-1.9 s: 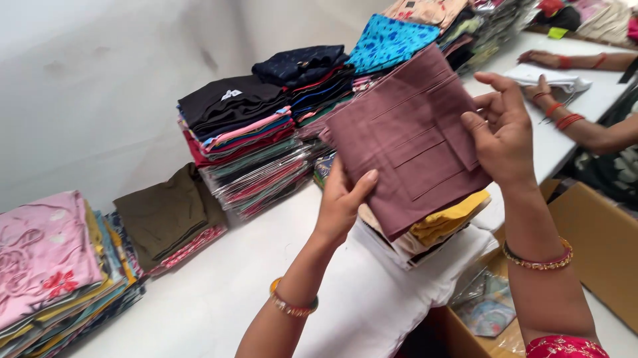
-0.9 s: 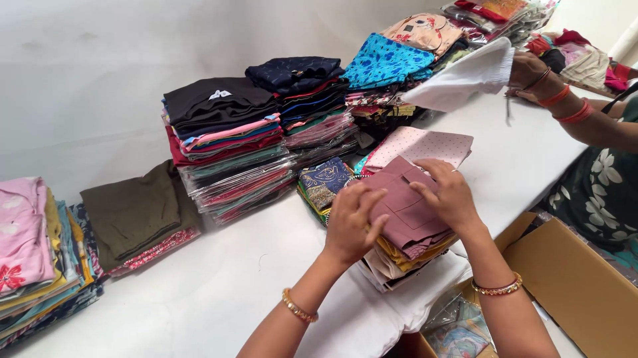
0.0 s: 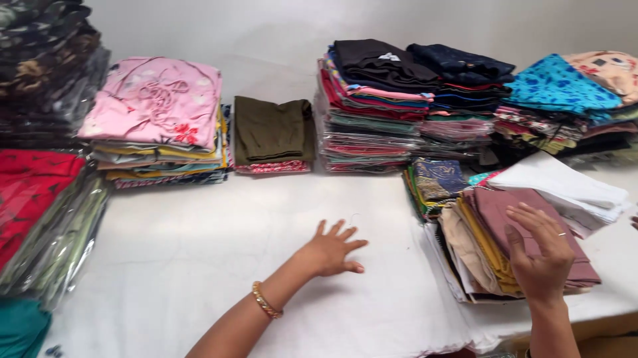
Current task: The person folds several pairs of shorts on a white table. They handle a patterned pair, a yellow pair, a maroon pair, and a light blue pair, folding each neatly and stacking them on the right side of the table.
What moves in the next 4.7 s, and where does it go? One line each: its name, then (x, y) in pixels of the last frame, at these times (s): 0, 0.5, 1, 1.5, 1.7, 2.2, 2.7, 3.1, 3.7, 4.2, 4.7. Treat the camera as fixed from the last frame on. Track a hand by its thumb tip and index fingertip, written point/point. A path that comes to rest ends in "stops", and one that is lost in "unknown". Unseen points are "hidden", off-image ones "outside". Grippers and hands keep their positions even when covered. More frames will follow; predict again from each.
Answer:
light blue shorts: hidden outside outside outside outside outside outside (304, 241) (424, 182) (292, 229) (281, 240)
left hand: (364, 272)/(366, 241) (132, 338)/(115, 274) outside outside outside outside outside (141, 171)/(134, 170) (243, 71)/(252, 71) (139, 159)/(165, 163) (219, 253)/(208, 231)
right hand: (505, 224)/(506, 213) (292, 284)/(275, 262) (269, 282)/(254, 256) (262, 284)/(248, 257) (261, 285)/(248, 257) (265, 289)/(253, 261) (263, 290)/(251, 263) (266, 287)/(255, 262) (271, 289)/(264, 236) (327, 206)/(318, 202) (329, 212)/(327, 201)

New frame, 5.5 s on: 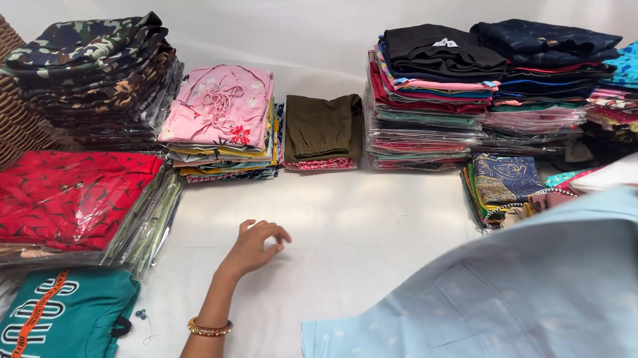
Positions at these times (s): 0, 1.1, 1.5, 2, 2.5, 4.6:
light blue shorts: (508, 298) (342, 195) (306, 231) (306, 232) (332, 233) (493, 253)
left hand: (290, 250)/(293, 240) (207, 258)/(201, 219) (371, 268)/(376, 236) (381, 231)/(379, 234) (321, 225)/(322, 227) (360, 293)/(356, 275)
right hand: (541, 258)/(539, 236) (464, 196)/(490, 190) (400, 241)/(409, 240) (393, 248)/(406, 239) (412, 254)/(420, 238) outside

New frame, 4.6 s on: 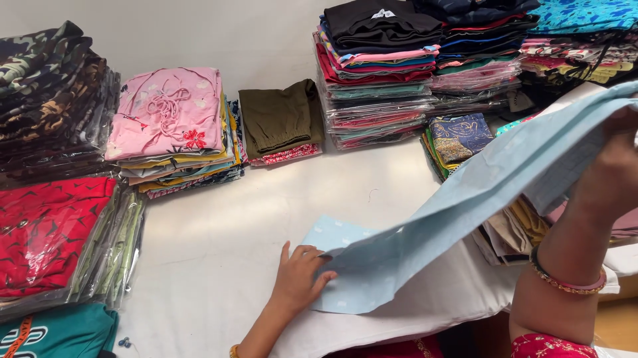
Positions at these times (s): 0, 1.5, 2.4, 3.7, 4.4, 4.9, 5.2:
light blue shorts: (449, 214) (306, 229) (314, 228) (317, 227) (308, 226) (315, 226) (317, 229)
left hand: (336, 278)/(330, 261) (202, 244)/(173, 225) (191, 253)/(166, 234) (198, 253)/(185, 243) (189, 251)/(180, 241) (188, 242)/(183, 238) (186, 243)/(183, 248)
right hand: (631, 109)/(625, 102) (401, 198)/(410, 173) (400, 201)/(410, 170) (397, 199)/(400, 177) (402, 199)/(410, 179) (400, 194)/(406, 174) (406, 196)/(411, 178)

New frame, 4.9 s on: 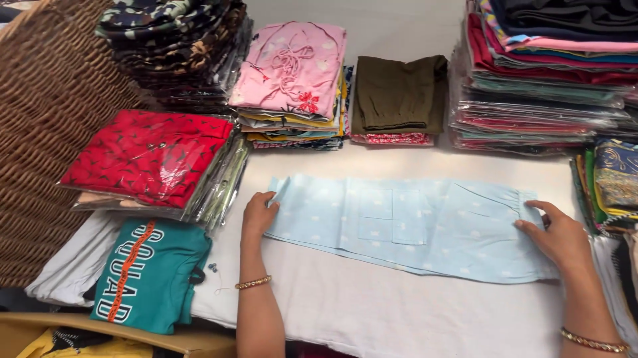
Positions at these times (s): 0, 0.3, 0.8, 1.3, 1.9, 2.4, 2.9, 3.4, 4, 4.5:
light blue shorts: (401, 227) (401, 231) (405, 232) (408, 232) (408, 229) (411, 224) (420, 227) (414, 219) (418, 219) (419, 222)
left hand: (277, 202)/(274, 197) (275, 203)/(272, 206) (274, 207)/(270, 210) (285, 205)/(283, 209) (282, 216)/(278, 207) (273, 219)/(280, 209) (300, 217)/(285, 203) (280, 204)/(279, 207) (307, 213)/(290, 187) (277, 208)/(275, 197)
right hand: (515, 224)/(531, 203) (521, 228)/(535, 208) (527, 229)/(539, 212) (532, 223)/(545, 202) (523, 216)/(530, 201) (464, 222)/(462, 206) (331, 249)/(318, 237) (352, 243)/(325, 235) (356, 245)/(326, 235) (350, 231)/(338, 228)

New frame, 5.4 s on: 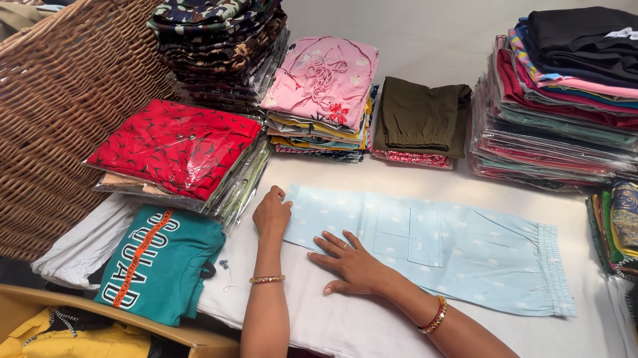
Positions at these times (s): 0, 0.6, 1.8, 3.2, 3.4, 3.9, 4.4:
light blue shorts: (424, 247) (421, 247) (445, 251) (446, 251) (443, 249) stops
left hand: (290, 204)/(281, 198) (291, 206)/(284, 204) (372, 253)/(378, 222) (418, 265)/(413, 220) (420, 268)/(411, 220) (418, 272)/(418, 217) (419, 271)/(416, 222)
right hand: (323, 298)/(309, 254) (324, 288)/(313, 248) (393, 232)/(400, 198) (412, 253)/(408, 226) (408, 257)/(410, 225) (416, 280)/(422, 223) (414, 280)/(421, 225)

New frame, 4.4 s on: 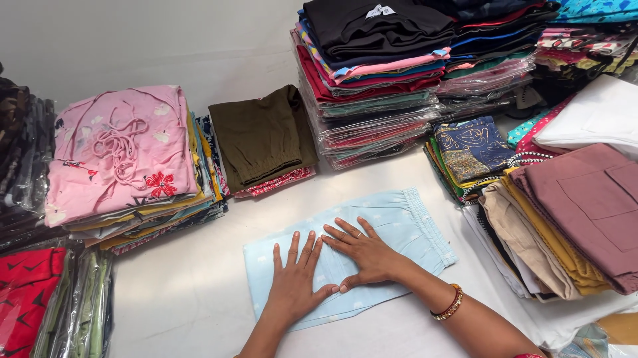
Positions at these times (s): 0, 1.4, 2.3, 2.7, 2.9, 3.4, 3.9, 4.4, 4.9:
light blue shorts: (349, 255) (349, 260) (349, 260) (349, 260) (348, 259) (349, 260) (346, 259) (346, 254) (325, 274)
right hand: (342, 298)/(324, 237) (340, 298)/(322, 241) (337, 299)/(322, 243) (337, 299)/(321, 244) (335, 298)/(320, 243) (335, 292)/(323, 241) (339, 273)/(331, 235) (400, 244)/(405, 196) (364, 249)/(361, 207)

